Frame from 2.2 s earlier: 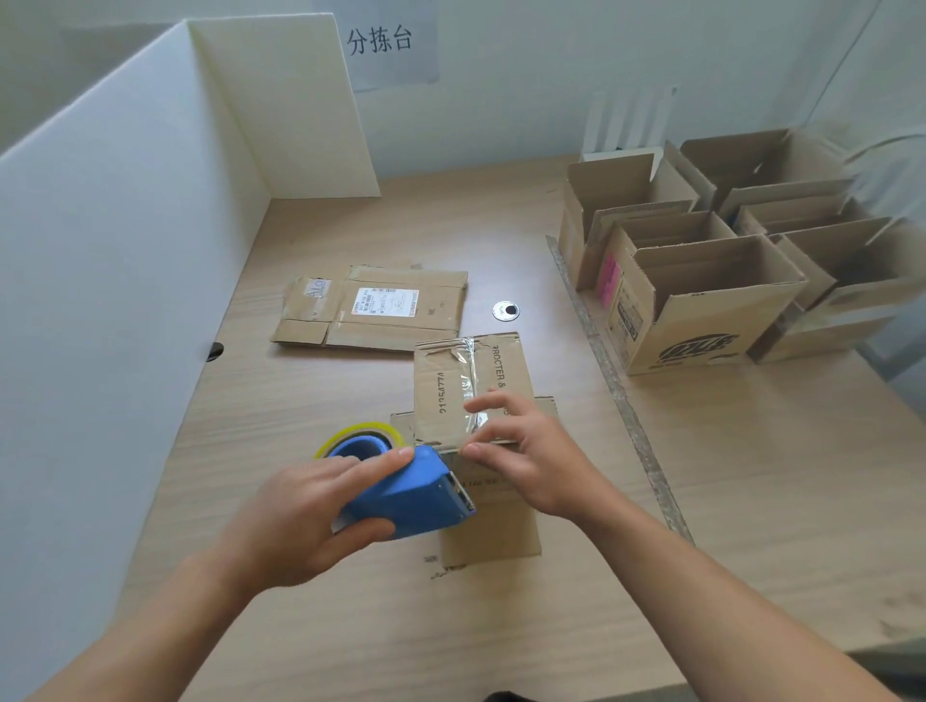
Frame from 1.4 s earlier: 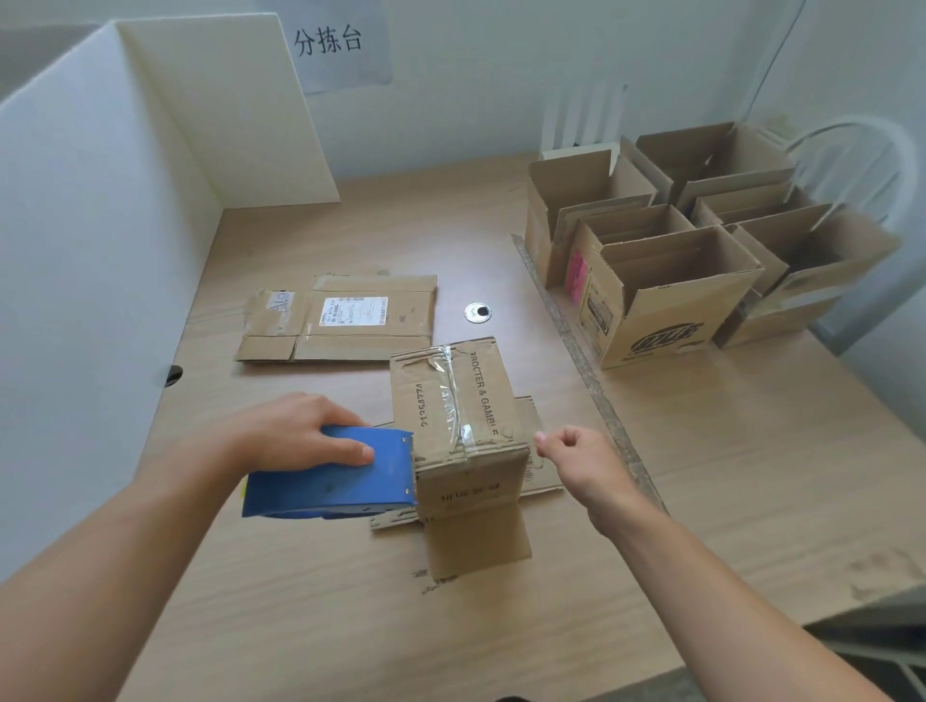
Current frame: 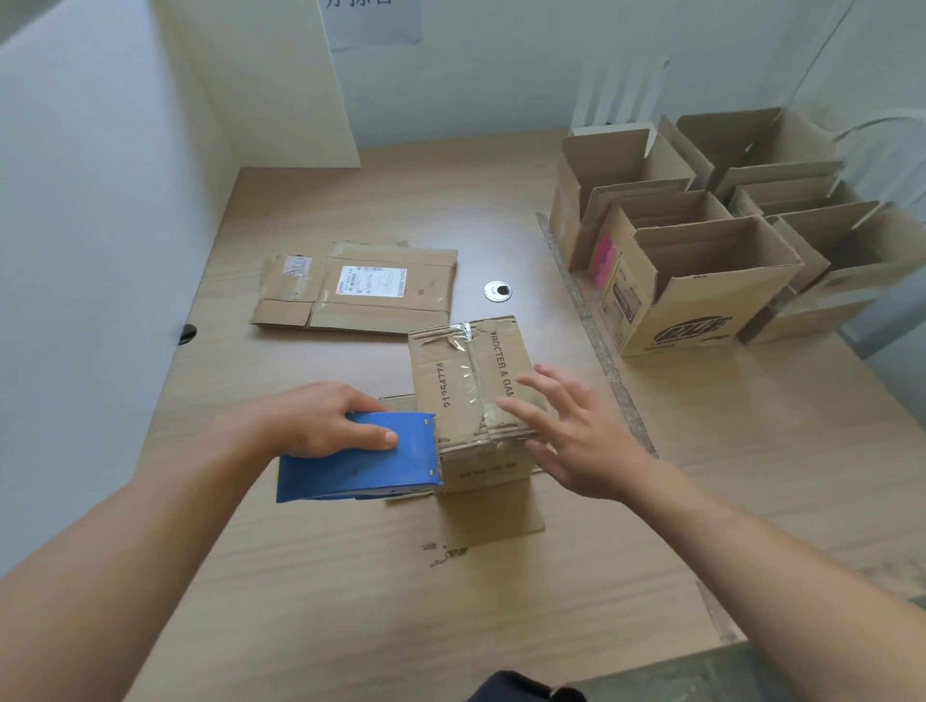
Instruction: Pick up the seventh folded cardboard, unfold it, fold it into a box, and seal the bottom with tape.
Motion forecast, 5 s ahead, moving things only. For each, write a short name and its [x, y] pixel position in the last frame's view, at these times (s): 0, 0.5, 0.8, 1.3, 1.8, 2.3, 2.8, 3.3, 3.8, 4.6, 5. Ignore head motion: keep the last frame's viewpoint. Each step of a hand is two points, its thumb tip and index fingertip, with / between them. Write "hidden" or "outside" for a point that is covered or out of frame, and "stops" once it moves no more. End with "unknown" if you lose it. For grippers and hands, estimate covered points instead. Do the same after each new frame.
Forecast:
blue tape dispenser: [357, 457] [348, 458] [305, 467] [380, 462] [308, 442] [329, 483] [329, 458] [340, 440] [351, 449] [368, 452] [397, 468]
Procter & Gamble cardboard box: [472, 415] [473, 413] [465, 410] [459, 407] [460, 428] [486, 433] [489, 439] [517, 456] [478, 419] stops
left hand: [394, 436]/[400, 430] [379, 440]/[395, 427] [340, 444]/[355, 423] [392, 425]/[375, 421] [387, 432]/[386, 436] [339, 446]/[330, 431] [337, 433]/[328, 387] [345, 428]/[341, 372] [349, 457]/[352, 389] [372, 488]/[394, 421] [385, 488]/[425, 416]
right hand: [529, 443]/[508, 400] [473, 446]/[461, 401] [469, 447]/[456, 400] [441, 436]/[442, 404] [419, 448]/[435, 411] [450, 450]/[457, 384] [479, 458]/[456, 394] [441, 445]/[466, 388] [470, 465]/[466, 394] [455, 429]/[446, 439] [504, 436]/[496, 453]

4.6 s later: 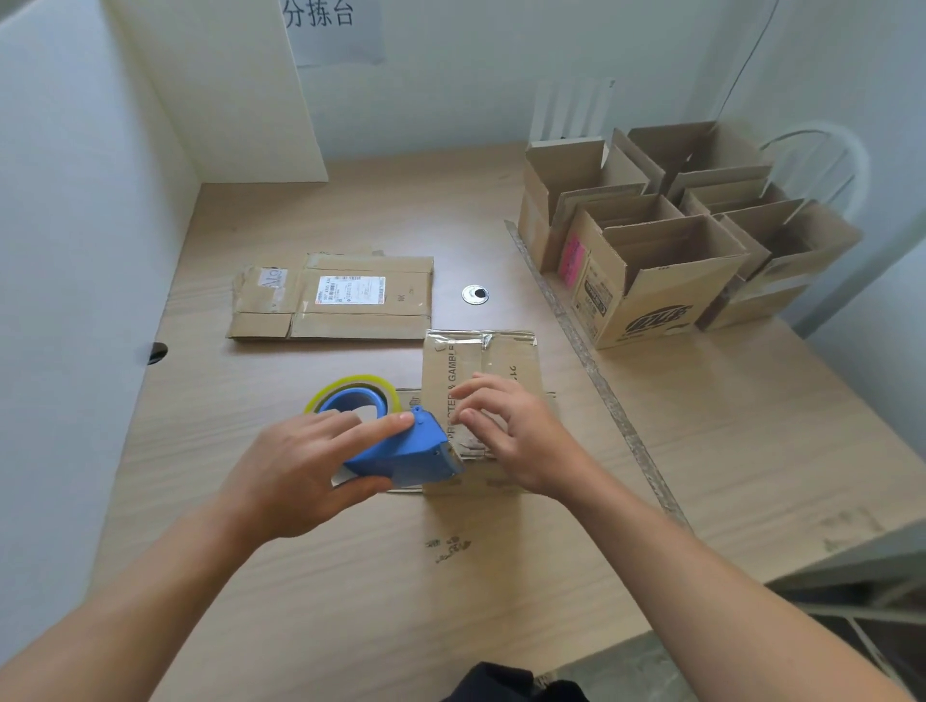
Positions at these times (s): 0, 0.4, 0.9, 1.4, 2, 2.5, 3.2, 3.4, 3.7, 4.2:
blue tape dispenser: [383, 440] [414, 453] [356, 449] [356, 446] [358, 441] [368, 439] [372, 439] [366, 441] [364, 439] [334, 461]
Procter & Gamble cardboard box: [482, 405] [486, 410] [486, 410] [484, 410] [484, 406] [468, 386] [458, 371] stops
left hand: [390, 476]/[408, 408] [405, 472]/[436, 402] [399, 433]/[408, 422] [399, 427]/[399, 424] [402, 424]/[402, 419] [400, 416]/[401, 412] [400, 415]/[406, 412] [397, 416]/[405, 412] [396, 413]/[407, 400] [366, 428]/[367, 402]
right hand: [463, 415]/[454, 426] [509, 418]/[503, 434] [577, 440]/[580, 475] [546, 439]/[535, 466] [528, 446]/[533, 463] [529, 419]/[508, 378] [523, 401]/[513, 347] [516, 414]/[497, 350] [462, 417]/[436, 376] [456, 418]/[433, 383]

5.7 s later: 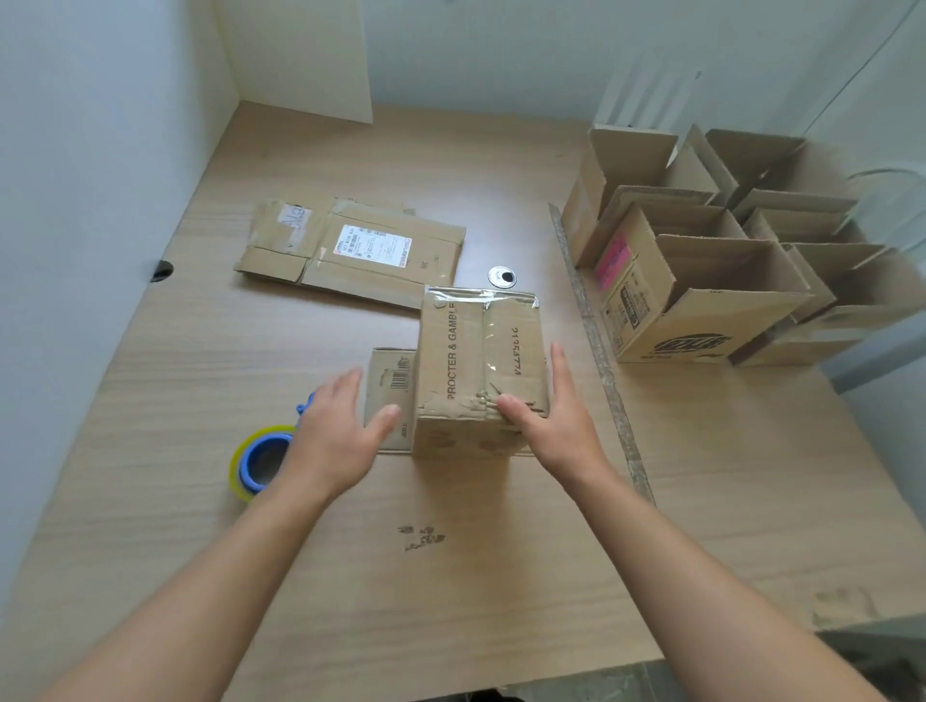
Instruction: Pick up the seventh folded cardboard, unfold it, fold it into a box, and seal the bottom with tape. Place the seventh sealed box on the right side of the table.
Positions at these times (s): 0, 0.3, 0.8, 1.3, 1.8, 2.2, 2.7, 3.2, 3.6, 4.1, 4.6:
Procter & Gamble cardboard box: [479, 372] [492, 376] [520, 453] [509, 464] [514, 470] [528, 472] [521, 463] [541, 442] [544, 419] [577, 382] [541, 395]
left hand: [389, 404]/[357, 369] [457, 399]/[421, 363] [445, 403]/[453, 377] [432, 397]/[428, 387] [435, 387]/[447, 393] [477, 460]/[464, 415] [478, 498]/[427, 430] [476, 466]/[460, 411] [522, 428]/[471, 368] [539, 397]/[509, 360] [497, 438]/[446, 384]
right hand: [498, 397]/[542, 342] [528, 399]/[551, 368] [577, 408]/[562, 385] [561, 433]/[551, 362] [550, 372]/[564, 388] [582, 371]/[568, 357] [580, 480]/[589, 423] [597, 401]/[598, 373] [643, 360]/[613, 335] [619, 371]/[614, 340] [603, 436]/[603, 363]

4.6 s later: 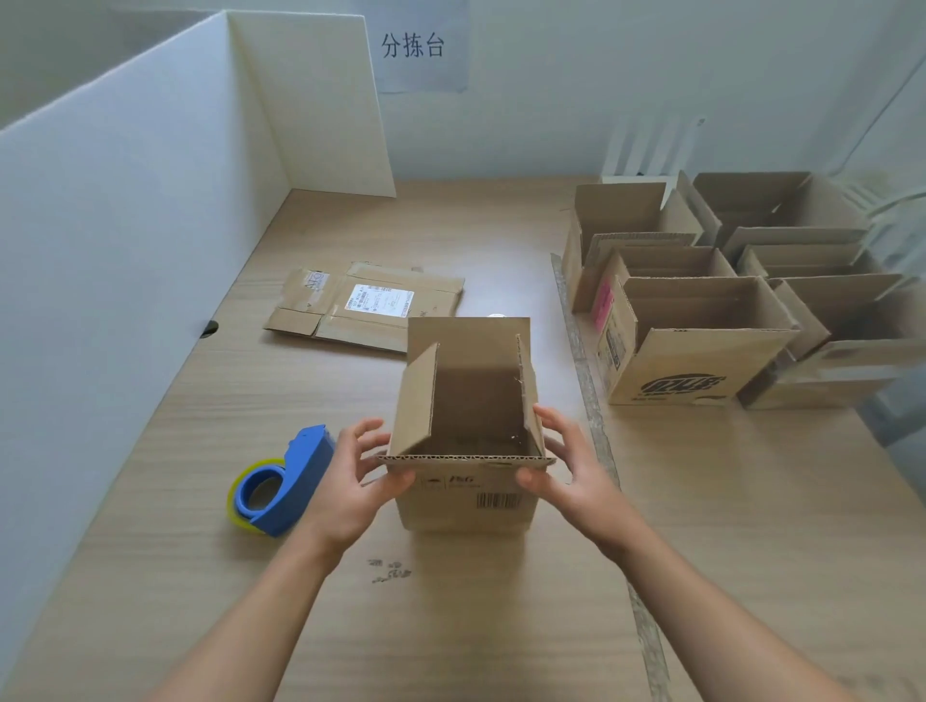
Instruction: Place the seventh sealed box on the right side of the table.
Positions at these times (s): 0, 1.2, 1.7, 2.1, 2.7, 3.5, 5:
Procter & Gamble cardboard box: [466, 431] [484, 438] [490, 442] [491, 445] [486, 440] [644, 471] [842, 429]
left hand: [418, 470]/[388, 420] [416, 399]/[426, 388] [418, 352]/[425, 322] [381, 381]/[420, 361] [364, 500]/[379, 456] [587, 488]/[607, 453] [852, 483]/[823, 428]
right hand: [514, 470]/[531, 401] [468, 470]/[507, 407] [480, 474]/[518, 415] [473, 480]/[531, 422] [454, 516]/[491, 463] [685, 562]/[764, 510] outside

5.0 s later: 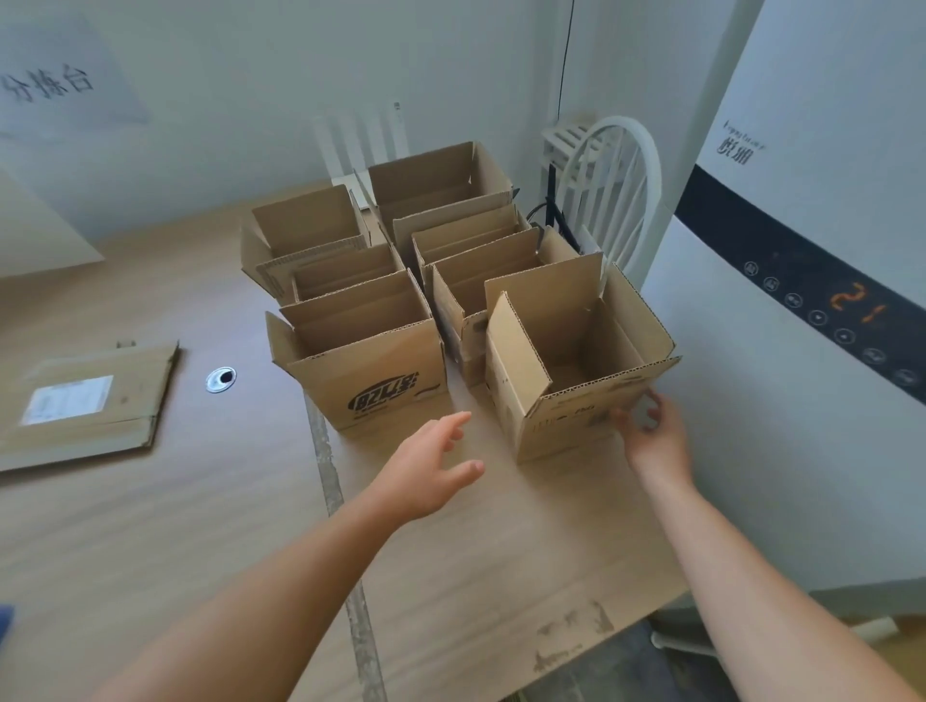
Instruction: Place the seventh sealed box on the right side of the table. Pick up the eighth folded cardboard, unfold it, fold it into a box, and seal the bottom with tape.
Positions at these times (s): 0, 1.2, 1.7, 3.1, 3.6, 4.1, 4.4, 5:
cardboard box with white shipping label: [69, 405] [69, 405] [79, 414] [59, 585] [88, 616] [114, 581] [138, 583] [131, 608]
left hand: [482, 458]/[467, 408] outside outside outside outside outside outside outside
right hand: [613, 408]/[641, 393] [40, 497]/[77, 474] [118, 397]/[160, 379] [123, 581]/[141, 514] [141, 588]/[171, 496] [169, 533]/[169, 490] [172, 522]/[185, 480] [45, 631]/[65, 585]

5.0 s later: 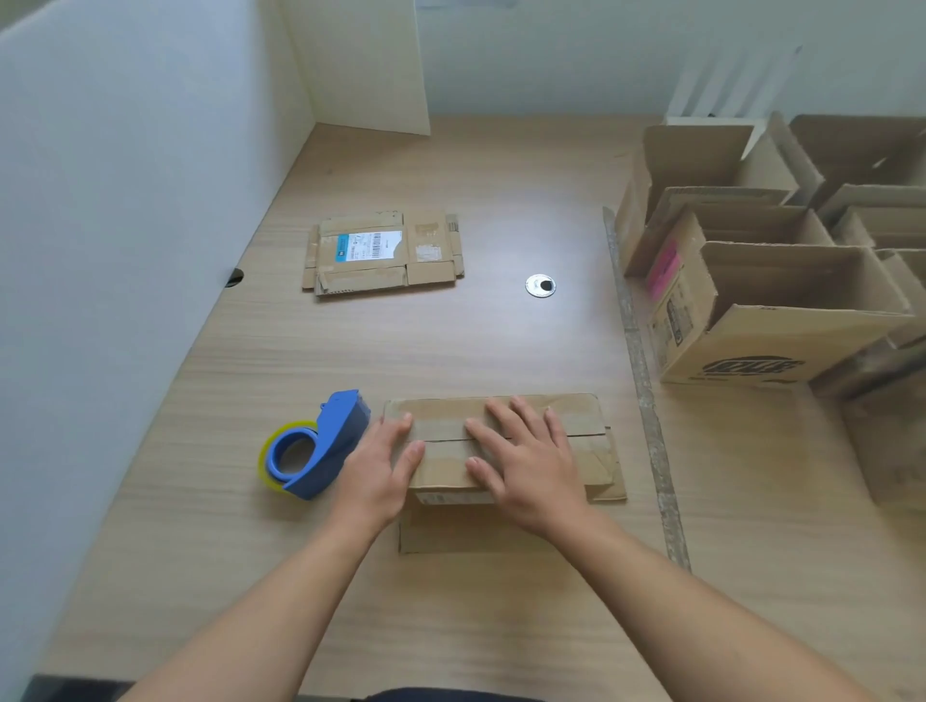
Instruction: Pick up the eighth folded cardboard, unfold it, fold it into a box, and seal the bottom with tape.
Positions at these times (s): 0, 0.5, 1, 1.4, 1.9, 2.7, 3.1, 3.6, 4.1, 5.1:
blue tape dispenser: [315, 446] [317, 438] [314, 408] [423, 418] [454, 436] [451, 436] [455, 436] [438, 425] [324, 425] [378, 487]
cardboard box with white shipping label: [499, 463] [489, 462] [489, 461] [501, 465] [510, 469] [510, 469] [523, 467] [513, 462] [481, 453] [531, 434]
left hand: [419, 441]/[410, 417] [343, 447]/[320, 398] [336, 418]/[313, 357] [420, 459]/[456, 392] [461, 465]/[486, 400] [458, 463]/[487, 401] [467, 465]/[488, 402] [441, 443]/[477, 379] [338, 422]/[373, 381] [394, 469]/[415, 454]
right hand: [470, 454]/[470, 420] [477, 451]/[474, 435] [472, 443]/[469, 429] [498, 429]/[492, 382] [525, 421]/[521, 432] [610, 431]/[617, 442] [601, 413]/[610, 375] [542, 456]/[540, 405] [540, 454]/[528, 414] [442, 448]/[441, 401]

